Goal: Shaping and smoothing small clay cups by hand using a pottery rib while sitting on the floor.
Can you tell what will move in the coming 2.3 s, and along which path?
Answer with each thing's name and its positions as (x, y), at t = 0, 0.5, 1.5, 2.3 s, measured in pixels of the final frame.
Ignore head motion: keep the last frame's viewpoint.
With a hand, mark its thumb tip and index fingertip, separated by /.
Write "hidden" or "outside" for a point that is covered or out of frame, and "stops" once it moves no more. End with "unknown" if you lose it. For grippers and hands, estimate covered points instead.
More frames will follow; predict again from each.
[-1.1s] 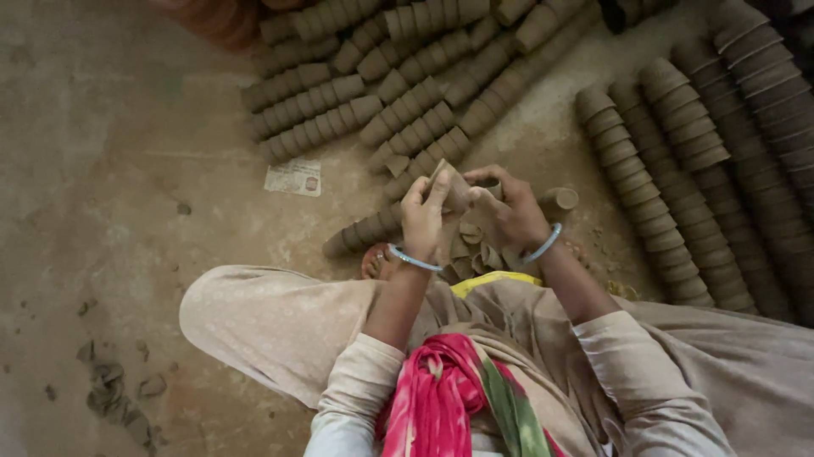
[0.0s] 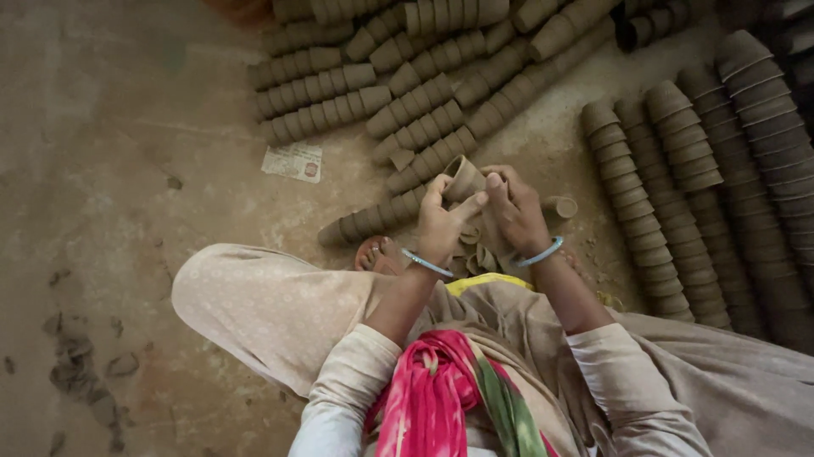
small clay cup: (464, 179) (453, 174) (443, 173) (457, 187)
left hand: (484, 195)/(469, 190) (463, 185)/(451, 184) (453, 176)/(439, 166) (467, 185)/(449, 180)
right hand: (493, 177)/(484, 174) (491, 193)/(501, 174) (484, 200)/(485, 178) (484, 195)/(490, 189)

